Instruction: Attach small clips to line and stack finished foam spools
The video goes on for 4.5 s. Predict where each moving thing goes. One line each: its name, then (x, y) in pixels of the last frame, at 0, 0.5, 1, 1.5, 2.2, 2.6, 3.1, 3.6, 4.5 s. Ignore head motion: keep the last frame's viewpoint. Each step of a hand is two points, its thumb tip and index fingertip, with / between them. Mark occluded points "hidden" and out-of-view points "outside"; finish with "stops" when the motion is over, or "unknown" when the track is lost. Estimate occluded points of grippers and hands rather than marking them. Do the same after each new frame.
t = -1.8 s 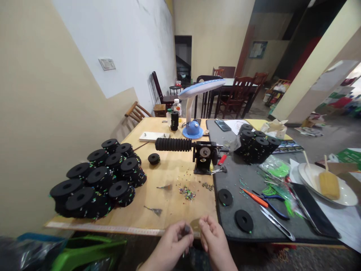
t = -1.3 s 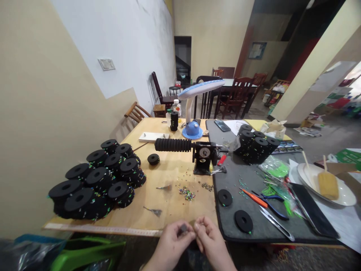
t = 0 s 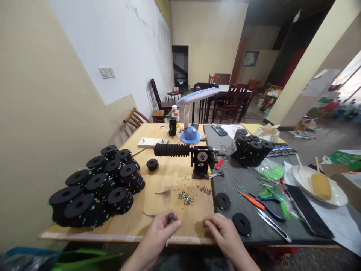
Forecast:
bundle of dark line stoppers with white stem: (170, 218) (170, 216) (169, 210) (188, 227) (180, 213) (181, 210) (181, 207) (182, 204) (182, 204)
tiny metal swivel clip: hidden hidden hidden hidden hidden hidden hidden (197, 182) (183, 229)
left hand: (184, 220)/(179, 224) (183, 218)/(180, 223) (180, 207)/(178, 206) (204, 227)/(202, 235) (186, 219)/(188, 210) (181, 205)/(185, 207) (200, 187)/(200, 188) (196, 184)/(198, 186) (187, 226)/(188, 231)
right hand: (206, 220)/(203, 227) (182, 220)/(179, 217) (189, 215)/(192, 222) (199, 215)/(199, 221) (209, 213)/(209, 221) (219, 214)/(218, 223) (223, 219)/(222, 229) (219, 225)/(220, 237) (186, 238)/(187, 249)

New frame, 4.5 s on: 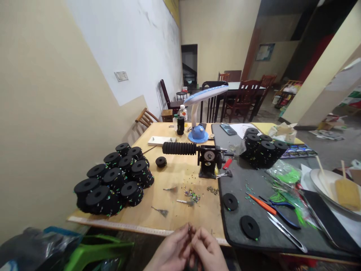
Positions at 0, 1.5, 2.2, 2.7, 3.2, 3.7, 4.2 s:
right hand: (192, 235)/(193, 246) (191, 234)/(193, 245) (191, 234)/(193, 245) (192, 233)/(194, 244) (194, 232)/(195, 243) (194, 231)/(194, 241) (193, 228)/(193, 236)

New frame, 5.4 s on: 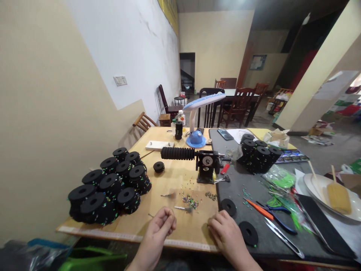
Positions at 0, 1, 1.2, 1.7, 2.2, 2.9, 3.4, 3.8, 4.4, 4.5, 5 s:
bundle of dark line stoppers with white stem: (186, 209) (186, 209) (188, 210) (186, 206) (189, 233) (190, 236) (186, 238) stops
left hand: (175, 214)/(173, 221) (185, 221)/(187, 226) (183, 210)/(191, 208) (181, 204)/(187, 206) (194, 233)/(187, 238) (197, 237)/(193, 240) (197, 238)/(193, 244) stops
right hand: (212, 224)/(209, 230) (194, 236)/(197, 248) (204, 228)/(202, 238) (204, 228)/(202, 237) (201, 232)/(200, 243) (199, 233)/(198, 242) (199, 240)/(199, 252) (197, 241)/(197, 255) stops

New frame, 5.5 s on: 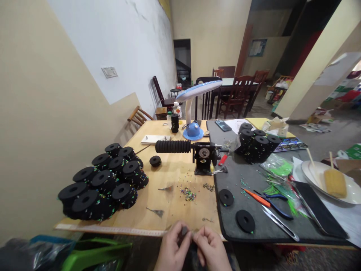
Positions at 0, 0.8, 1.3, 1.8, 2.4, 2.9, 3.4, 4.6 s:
bundle of dark line stoppers with white stem: (184, 232) (189, 236) (187, 240) (187, 236) (182, 225) (177, 225) (180, 223) (160, 230)
left hand: (192, 231)/(189, 239) (195, 236)/(193, 245) (201, 245)/(195, 242) (200, 238)/(195, 243) (191, 225)/(193, 226) (186, 223)/(188, 225) (195, 222)/(190, 230) (177, 223)/(177, 233)
right hand: (195, 230)/(197, 243) (198, 227)/(198, 236) (201, 225)/(201, 237) (200, 226)/(200, 236) (191, 234)/(199, 242) (200, 226)/(204, 235) (197, 231)/(201, 240) (173, 230)/(173, 227)

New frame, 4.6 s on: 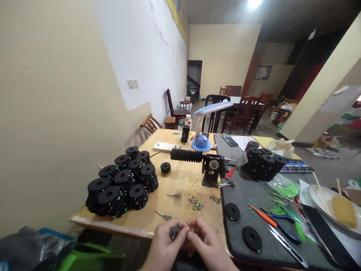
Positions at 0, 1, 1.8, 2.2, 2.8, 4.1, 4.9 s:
bundle of dark line stoppers with white stem: (174, 231) (183, 228) (191, 233) (192, 232) (188, 233) (192, 236) (193, 236)
left hand: (190, 227)/(188, 237) (190, 229)/(186, 230) (199, 231)/(191, 238) (201, 231)/(191, 238) (198, 231)/(193, 238) (199, 236)/(196, 244) (203, 237)/(197, 244)
right hand: (188, 231)/(185, 231) (199, 224)/(200, 233) (199, 226)/(199, 236) (197, 227)/(197, 235) (203, 232)/(201, 240) (199, 237)/(196, 243) (200, 237)/(198, 247)

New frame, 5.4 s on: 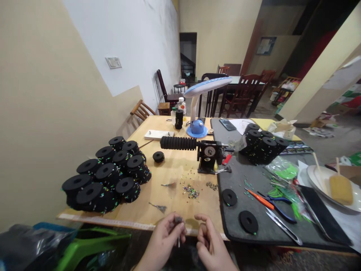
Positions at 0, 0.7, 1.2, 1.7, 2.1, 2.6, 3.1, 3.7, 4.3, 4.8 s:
bundle of dark line stoppers with white stem: (178, 222) (176, 224) (177, 224) (181, 226) (184, 229) stops
left hand: (188, 222)/(184, 226) (186, 224)/(183, 229) (186, 223)/(184, 229) (191, 227)/(187, 232) (193, 230)/(189, 237) (194, 232)/(190, 239) (194, 232)/(190, 238) (194, 231)/(191, 235) (193, 231)/(191, 239) (191, 232)/(190, 239)
right hand: (195, 242)/(194, 218) (196, 227)/(197, 235) (200, 224)/(201, 233) (200, 232)/(200, 239) (200, 239)/(198, 245) (199, 242)/(197, 249) (200, 241)/(196, 247) (199, 241)/(195, 249) (200, 238)/(197, 242) (201, 236)/(197, 241)

